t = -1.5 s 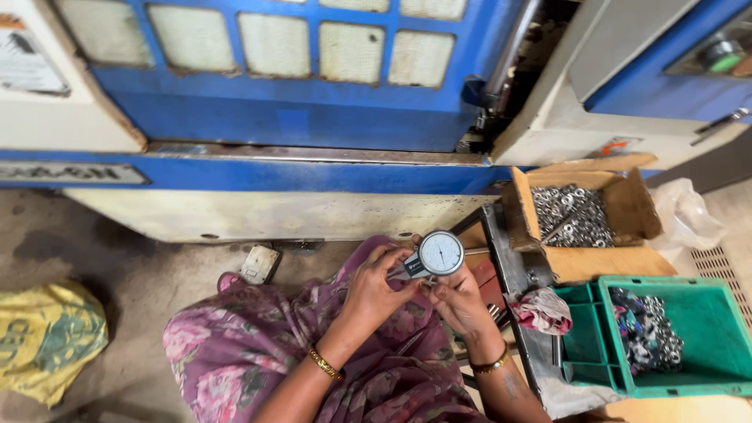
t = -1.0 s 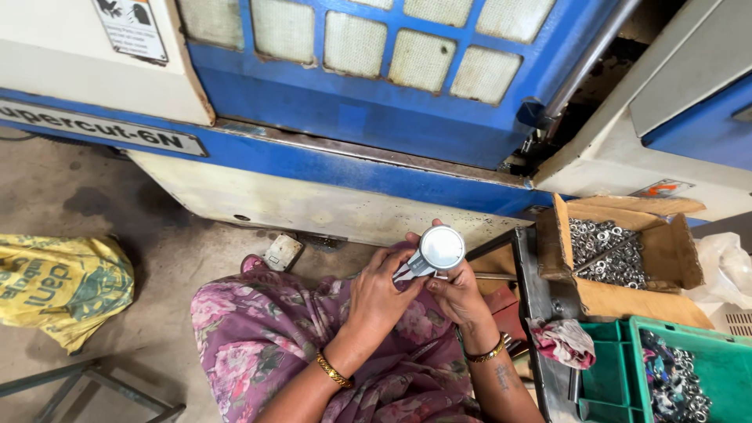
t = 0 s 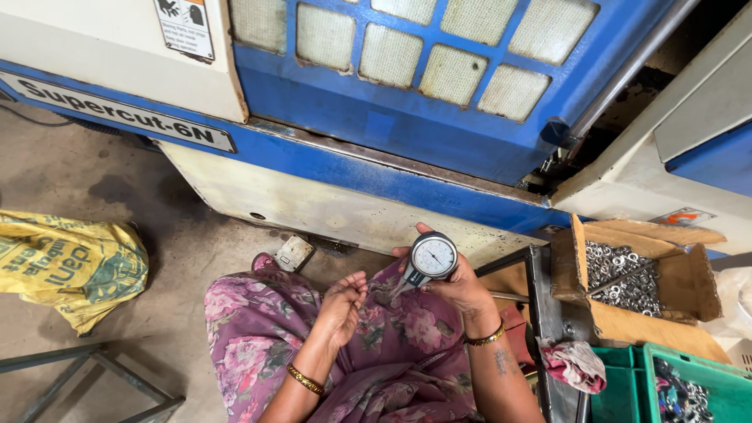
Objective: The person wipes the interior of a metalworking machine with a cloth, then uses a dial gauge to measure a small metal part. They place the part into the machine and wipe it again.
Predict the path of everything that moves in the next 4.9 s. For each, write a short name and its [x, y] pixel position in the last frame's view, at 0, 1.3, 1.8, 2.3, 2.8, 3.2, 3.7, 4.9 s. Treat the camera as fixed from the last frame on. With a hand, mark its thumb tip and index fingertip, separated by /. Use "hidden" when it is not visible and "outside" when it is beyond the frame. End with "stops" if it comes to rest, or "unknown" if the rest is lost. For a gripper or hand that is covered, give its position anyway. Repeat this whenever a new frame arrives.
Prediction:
dial gauge: [430, 258] [472, 239] [462, 212] [439, 218] [424, 219] [416, 218] [417, 218] [433, 232]
small metal ring: hidden [380, 266] [367, 248] [352, 250] [353, 253] [354, 253] [354, 253] [358, 266]
left hand: [359, 293]/[364, 274] [383, 279]/[385, 240] [372, 258]/[370, 237] [352, 253]/[357, 225] [354, 257]/[349, 241] [353, 258]/[352, 244] [352, 258]/[351, 244] [355, 270]/[356, 259]
right hand: [423, 289]/[420, 225] [443, 268]/[469, 201] [432, 245]/[462, 174] [411, 247]/[437, 187] [400, 246]/[416, 200] [397, 245]/[410, 207] [396, 245]/[408, 208] [396, 264]/[436, 198]

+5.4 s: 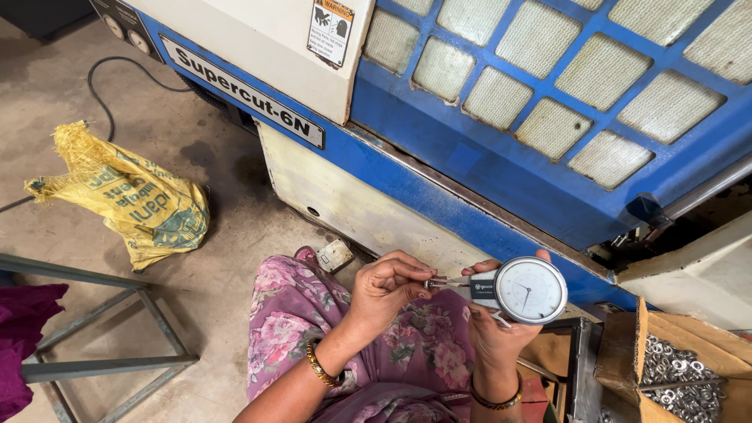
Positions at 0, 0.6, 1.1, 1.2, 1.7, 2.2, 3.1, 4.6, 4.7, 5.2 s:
dial gauge: [522, 290] [527, 305] [528, 307] [528, 307] [528, 310] [528, 315] [526, 316] [517, 276] [515, 274] [516, 283]
right hand: [475, 304]/[538, 251] [477, 315]/[548, 264] [478, 315]/[549, 266] [477, 314]/[548, 266] [479, 318]/[549, 270] [477, 322]/[551, 274] [474, 322]/[553, 274] [480, 300]/[530, 241] [489, 305]/[527, 240] [507, 323]/[531, 242]

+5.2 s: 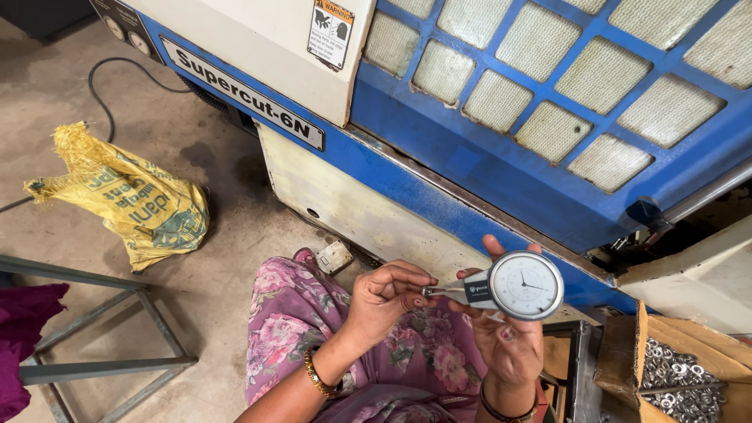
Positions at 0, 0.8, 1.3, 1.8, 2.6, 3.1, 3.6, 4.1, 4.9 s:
dial gauge: [517, 286] [522, 303] [522, 303] [521, 309] [526, 310] stops
right hand: [507, 325]/[532, 244] [508, 348]/[541, 259] [508, 351]/[541, 261] [501, 354]/[544, 267] [508, 356]/[552, 268] [518, 335]/[552, 267] [512, 349]/[553, 270] [513, 353]/[554, 270] [511, 346]/[555, 265]

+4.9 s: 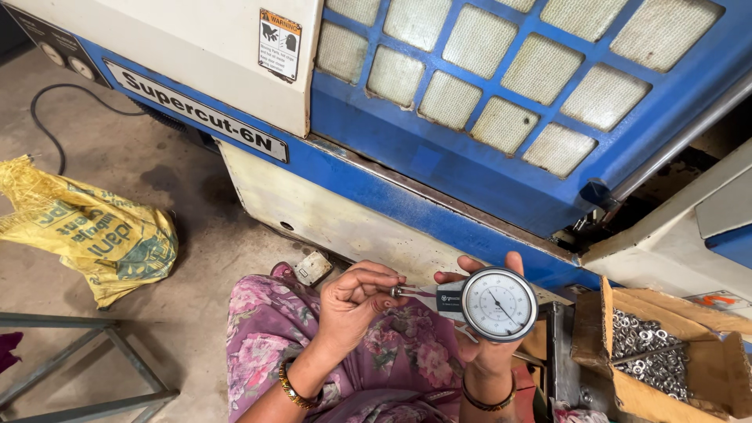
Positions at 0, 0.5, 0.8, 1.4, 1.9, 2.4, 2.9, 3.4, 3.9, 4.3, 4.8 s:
dial gauge: [491, 304] [490, 303] [489, 303] [489, 303] [493, 298] [493, 299] [492, 303] [492, 303] [491, 303] [488, 282] [482, 265]
small metal ring: [395, 291] [395, 291] [394, 290] [396, 291] [398, 291] [399, 290] [400, 292] [400, 294] [401, 295] [402, 291] [409, 299]
right hand: [476, 338]/[512, 255] [474, 352]/[512, 255] [475, 343]/[511, 254] [478, 336]/[512, 256] [492, 327]/[513, 250] [485, 327]/[516, 252] [476, 339]/[515, 255] [481, 330]/[514, 253] [476, 341]/[512, 253] [484, 325]/[504, 241] [504, 305]/[486, 238]

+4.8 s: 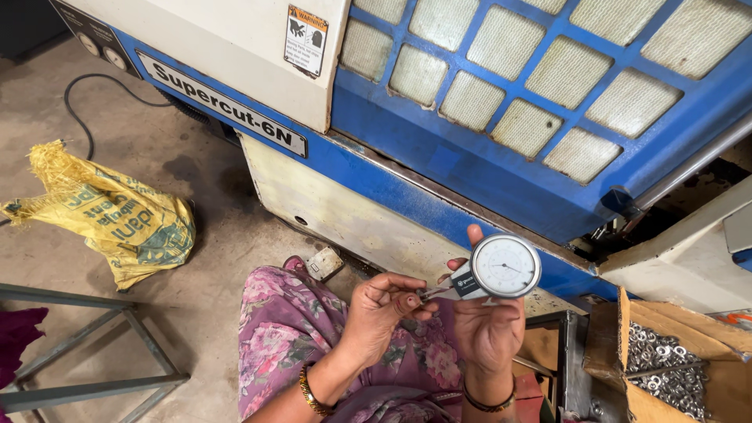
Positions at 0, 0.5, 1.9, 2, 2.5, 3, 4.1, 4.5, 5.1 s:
dial gauge: [498, 268] [504, 270] [499, 269] [497, 267] [494, 268] [497, 269] [499, 283] [496, 281] [491, 275]
small metal ring: [422, 298] [429, 311] stops
left hand: [414, 297]/[420, 285] [423, 311]/[428, 296] [428, 317]/[427, 304] stops
right hand: [519, 309]/[503, 241] [482, 290]/[519, 236] [482, 288]/[503, 231] [481, 287]/[501, 230] [478, 287]/[497, 231] [479, 288]/[502, 231] [478, 301]/[511, 243] [474, 299]/[508, 241] [473, 317]/[503, 234]

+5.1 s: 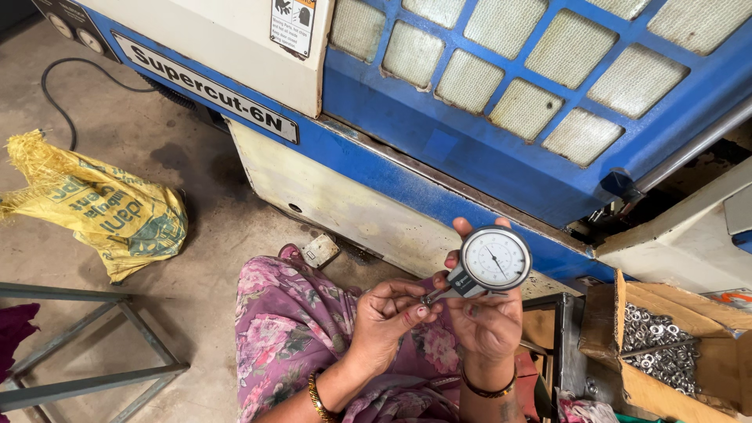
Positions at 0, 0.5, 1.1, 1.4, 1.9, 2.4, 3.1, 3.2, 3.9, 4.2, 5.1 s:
dial gauge: [489, 262] [487, 260] [489, 261] [487, 259] [495, 265] [500, 273] [501, 275] stops
right hand: [471, 306]/[501, 220] [456, 297]/[501, 219] [460, 301]/[507, 220] [507, 301]/[503, 217] [526, 307]/[514, 223] [527, 318]/[524, 229] [527, 322]/[529, 232] [528, 326]/[529, 234] [533, 330]/[526, 233] [534, 331]/[526, 233] [530, 338]/[527, 234]

